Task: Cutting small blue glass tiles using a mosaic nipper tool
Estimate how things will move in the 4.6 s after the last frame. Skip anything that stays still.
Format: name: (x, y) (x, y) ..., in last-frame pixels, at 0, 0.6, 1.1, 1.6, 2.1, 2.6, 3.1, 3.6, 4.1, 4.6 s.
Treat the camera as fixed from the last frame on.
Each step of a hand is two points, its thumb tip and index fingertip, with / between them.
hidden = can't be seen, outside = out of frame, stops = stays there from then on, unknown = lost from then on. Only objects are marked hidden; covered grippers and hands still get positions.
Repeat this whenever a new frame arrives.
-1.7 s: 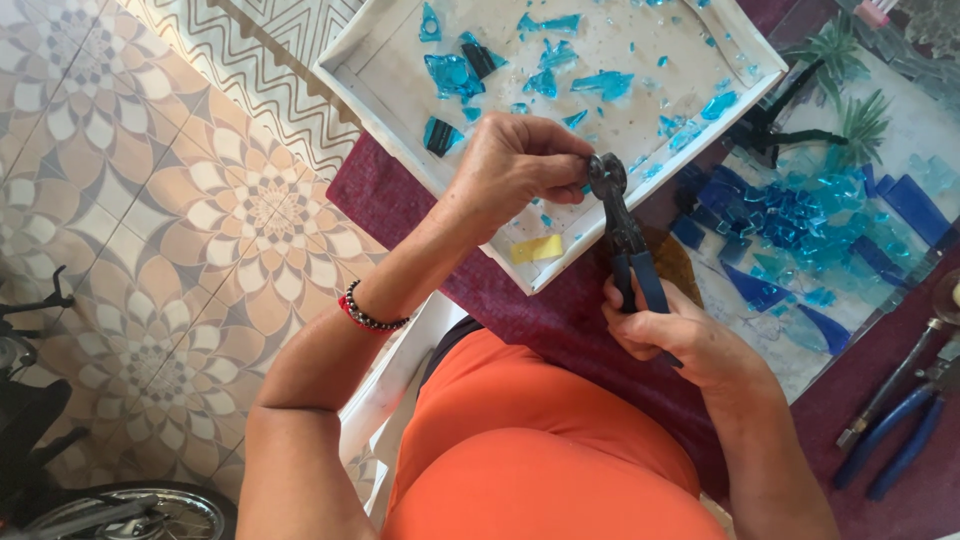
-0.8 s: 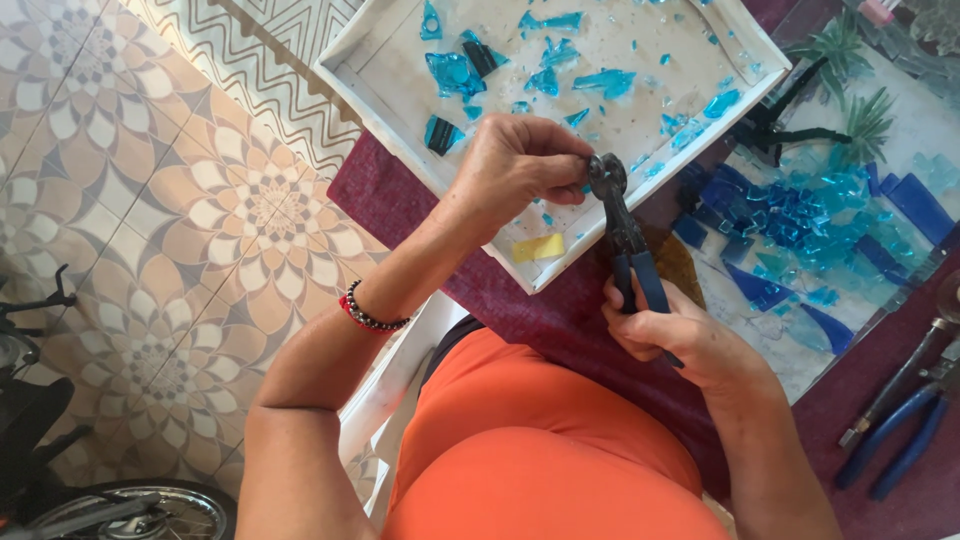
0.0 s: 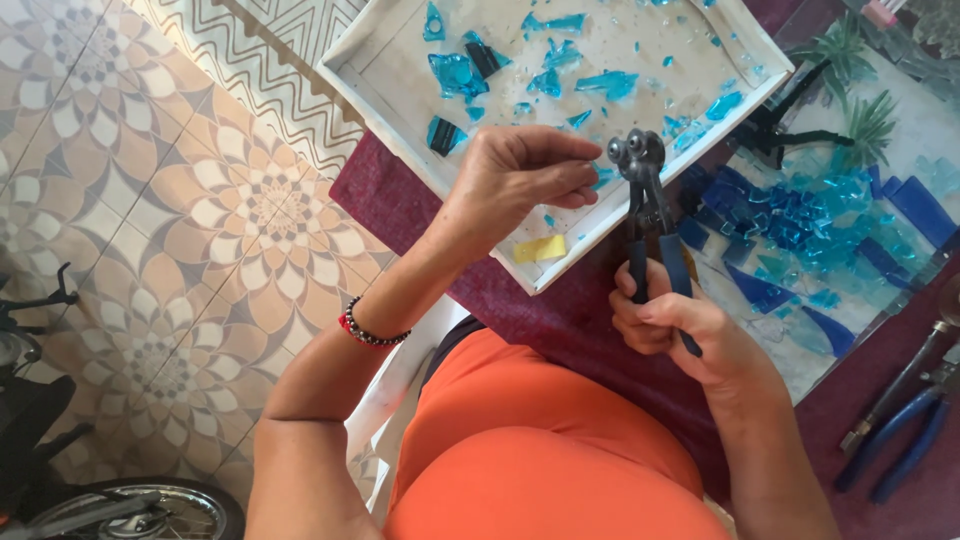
wheeled mosaic nipper with dark blue handles: (650, 222) (644, 227) (637, 232) (631, 238) (631, 237) (626, 236) (625, 237) (635, 227) (656, 219) outside
left hand: (589, 173)/(597, 153) (584, 162)/(589, 138) (593, 173)/(593, 153) (592, 176)/(595, 155) (595, 174)/(600, 155) (594, 169)/(597, 154) (595, 172)/(597, 157) (595, 169)/(599, 135) (602, 173)/(607, 137) (763, 205)/(764, 198)
right hand: (638, 312)/(623, 286) (635, 325)/(618, 292) (628, 335)/(607, 302) (622, 345)/(594, 308) (622, 344)/(602, 311) (613, 330)/(600, 309) (610, 335)/(597, 311) (619, 323)/(605, 296) (632, 320)/(609, 287) (831, 338)/(825, 292)

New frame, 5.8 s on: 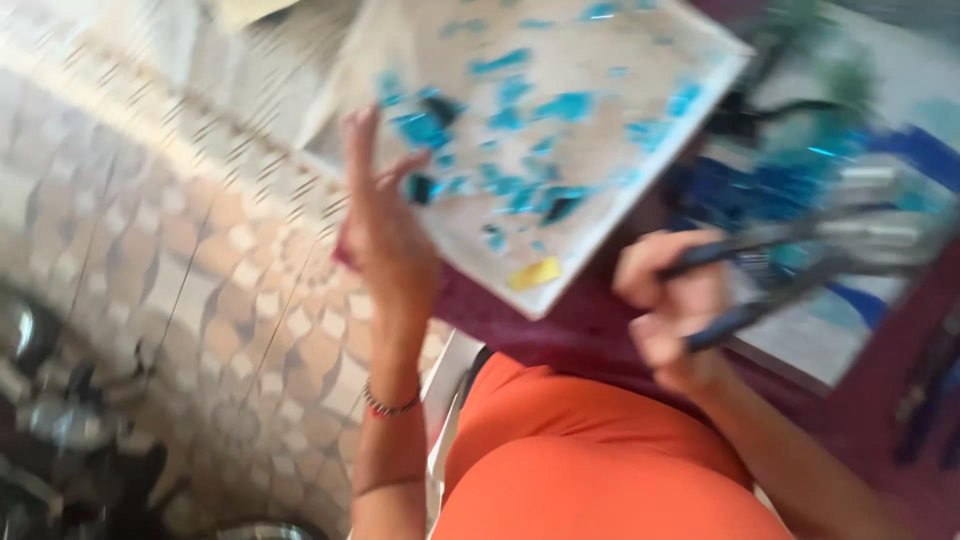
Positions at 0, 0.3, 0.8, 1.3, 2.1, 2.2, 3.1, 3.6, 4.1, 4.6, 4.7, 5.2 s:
wheeled mosaic nipper with dark blue handles: (802, 252) (773, 215) (727, 239) (719, 246) (727, 221) (728, 222) (719, 214) (616, 207) (598, 220) (580, 244) (583, 244) (581, 234)
small turquoise glass piece: (444, 160) (444, 160) (444, 160) (442, 171) (502, 168) (506, 169) (507, 192) (519, 175) stops
left hand: (394, 197)/(357, 131) (396, 187)/(423, 158) (431, 207)/(442, 183) (458, 169)/(425, 179) (464, 183)/(481, 156) (476, 188)/(485, 154) (493, 210)/(487, 176) (508, 203)/(493, 167) (515, 200)/(490, 171) (517, 192)/(471, 153) stops
right hand: (642, 325)/(660, 269) (647, 250)/(676, 224) (606, 270)/(638, 239) (605, 275)/(634, 247) (603, 280)/(632, 236) (604, 280)/(632, 236) (602, 271)/(630, 234) (587, 309)/(580, 275) (579, 325)/(567, 292) (591, 355)/(545, 310) (595, 355)/(547, 310) (594, 336)/(565, 311)

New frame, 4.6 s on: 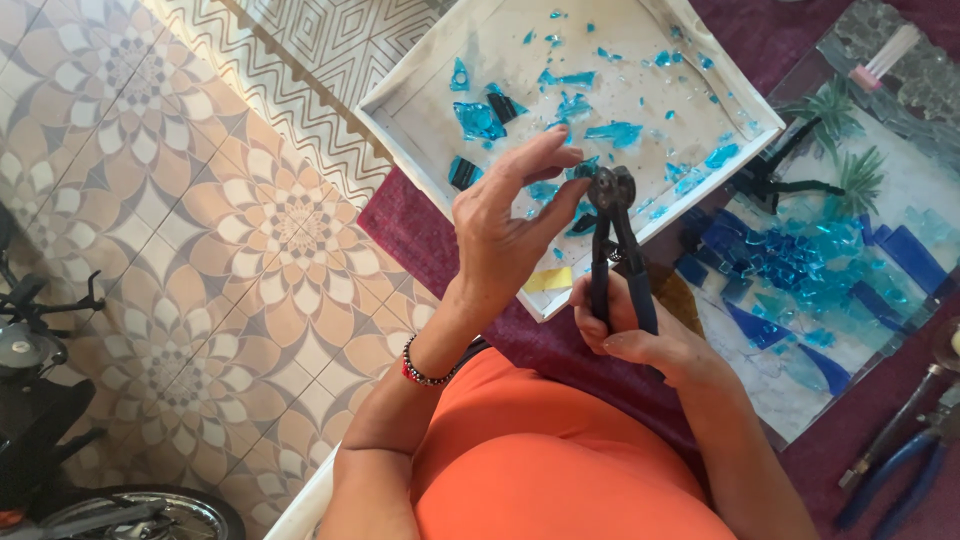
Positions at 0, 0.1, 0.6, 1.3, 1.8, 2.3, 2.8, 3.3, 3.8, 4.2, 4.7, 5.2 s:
right hand: (601, 351)/(565, 303) (605, 352)/(566, 304) (604, 338)/(581, 310) (598, 335)/(592, 312) (601, 347)/(583, 316) (600, 344)/(587, 317) (598, 341)/(579, 314) (601, 340)/(587, 314) (602, 344)/(581, 312) (602, 342)/(586, 315) stops

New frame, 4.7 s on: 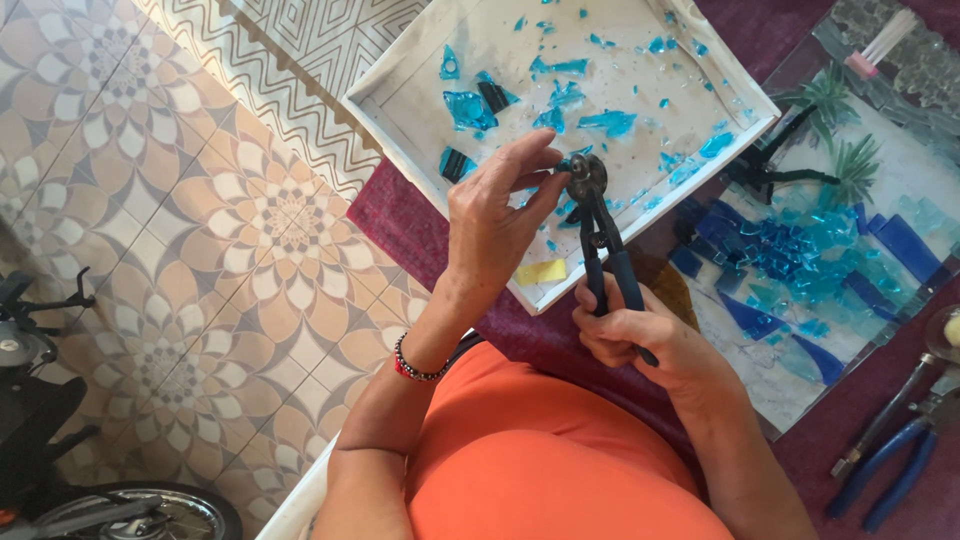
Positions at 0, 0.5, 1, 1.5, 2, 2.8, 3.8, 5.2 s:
wheeled mosaic nipper with dark blue handles: (598, 239) (599, 239) (598, 236) (603, 233) (624, 225) (622, 228) (620, 233) (602, 242)
left hand: (562, 178)/(551, 129) (561, 176)/(552, 129) (560, 176)/(551, 131) (563, 174)/(552, 126) (567, 180)/(543, 126) (564, 176)/(558, 143) (571, 174)/(536, 115) (566, 176)/(540, 112)
right hand: (595, 331)/(585, 308) (600, 333)/(584, 307) (599, 326)/(587, 302) (603, 325)/(591, 302) (620, 319)/(597, 292) (609, 323)/(589, 292) (610, 339)/(585, 303) (591, 332)/(581, 312)

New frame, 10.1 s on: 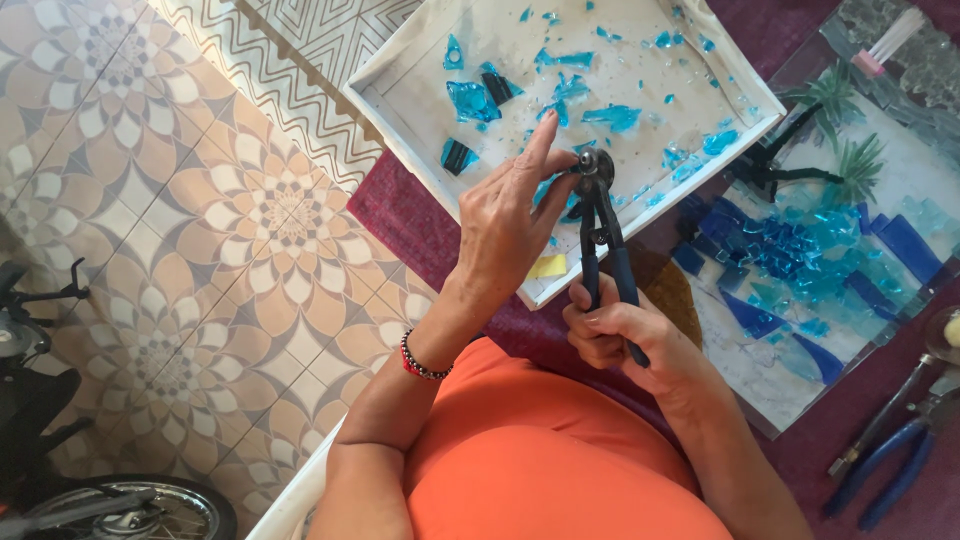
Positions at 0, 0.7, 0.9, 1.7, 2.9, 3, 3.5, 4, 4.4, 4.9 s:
wheeled mosaic nipper with dark blue handles: (600, 235) (621, 224) (630, 222) (699, 202) (911, 333) (899, 332) (750, 233) (705, 229) (705, 231) (714, 253)
small turquoise glass piece: (576, 166) (580, 165) (578, 164) (530, 128) hidden hidden hidden hidden hidden hidden
large turquoise glass shard: (471, 100) (471, 100) (471, 100) (471, 100) (471, 100) (471, 100) (471, 100) (461, 94) (431, 100) (444, 111)
left hand: (569, 171)/(555, 113) (581, 180)/(535, 102) (577, 180)/(535, 107) (525, 127)/(536, 124) (790, 249)/(808, 231) (796, 263)/(834, 240) (469, 126)/(455, 105) (485, 125)/(480, 116) (410, 107)/(421, 87) (487, 123)/(466, 101)
right hand: (588, 323)/(582, 303) (609, 314)/(592, 290) (616, 315)/(600, 286) (646, 292)/(646, 267) (797, 392)/(787, 334) (766, 419)/(756, 357) (629, 295)/(652, 269) (598, 286)/(618, 258) (603, 276)/(627, 255) (605, 282)/(631, 256)

